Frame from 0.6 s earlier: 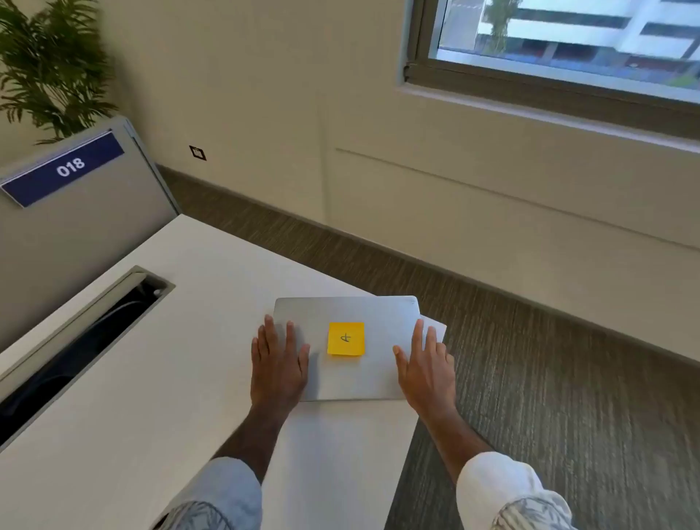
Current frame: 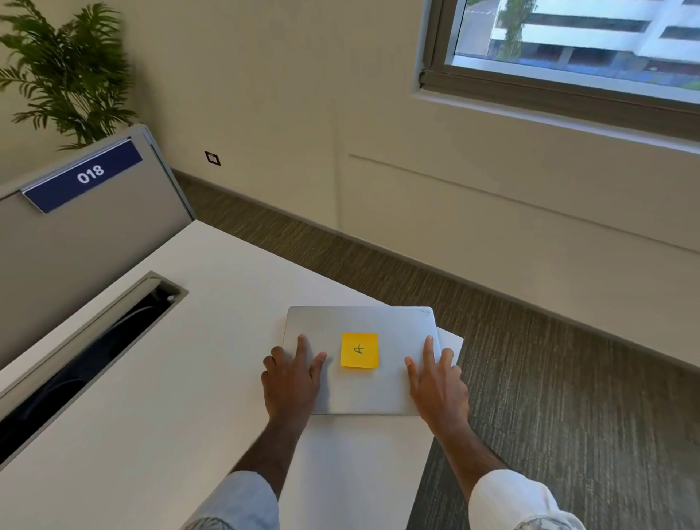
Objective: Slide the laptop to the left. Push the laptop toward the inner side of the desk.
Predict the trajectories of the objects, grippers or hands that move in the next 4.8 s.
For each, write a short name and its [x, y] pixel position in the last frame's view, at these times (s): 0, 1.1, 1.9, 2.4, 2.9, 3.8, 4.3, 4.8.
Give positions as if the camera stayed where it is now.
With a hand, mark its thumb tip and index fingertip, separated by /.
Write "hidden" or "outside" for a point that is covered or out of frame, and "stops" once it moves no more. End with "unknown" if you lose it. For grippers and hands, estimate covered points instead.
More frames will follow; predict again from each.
silver laptop with yellow sticky note: [360, 360] [362, 361] [326, 376] [254, 413] [155, 475] outside outside outside
left hand: [322, 357]/[298, 342] [330, 351]/[298, 332] [287, 370]/[251, 349] [204, 416]/[161, 393] [85, 495]/[32, 478] outside outside outside
right hand: [409, 364]/[433, 345] [412, 355]/[436, 334] [381, 365]/[409, 338] [314, 391]/[344, 356] [224, 435]/[259, 385] outside outside outside

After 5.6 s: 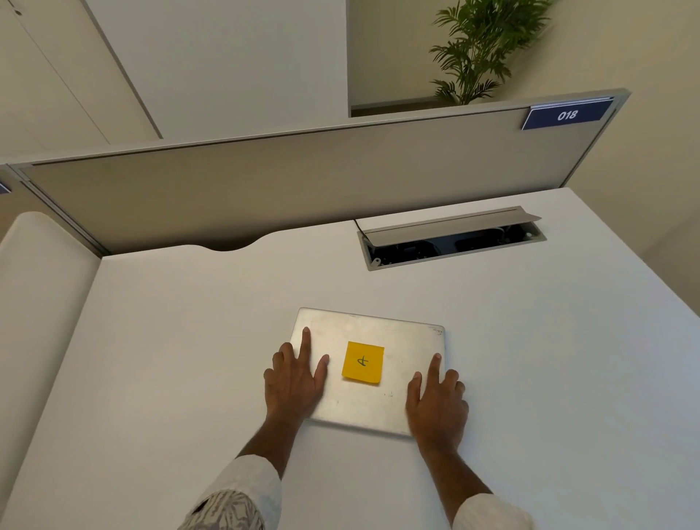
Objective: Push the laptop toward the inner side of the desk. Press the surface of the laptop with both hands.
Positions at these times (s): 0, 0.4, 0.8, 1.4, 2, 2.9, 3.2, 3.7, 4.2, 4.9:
left hand: [323, 360]/[301, 337] [326, 362]/[300, 340] [331, 356]/[301, 336] [331, 357]/[295, 331] [326, 366]/[281, 343] [320, 365]/[276, 342] [319, 365]/[277, 342] [319, 366]/[279, 342] [318, 361]/[278, 341] [340, 358]/[328, 329]
right hand: [418, 382]/[439, 366] [413, 379]/[439, 365] [411, 371]/[438, 356] [416, 367]/[437, 349] [410, 351]/[424, 331] [408, 351]/[418, 334] [409, 352]/[418, 334] [408, 353]/[418, 335] [396, 346]/[412, 325] [364, 353]/[367, 321]

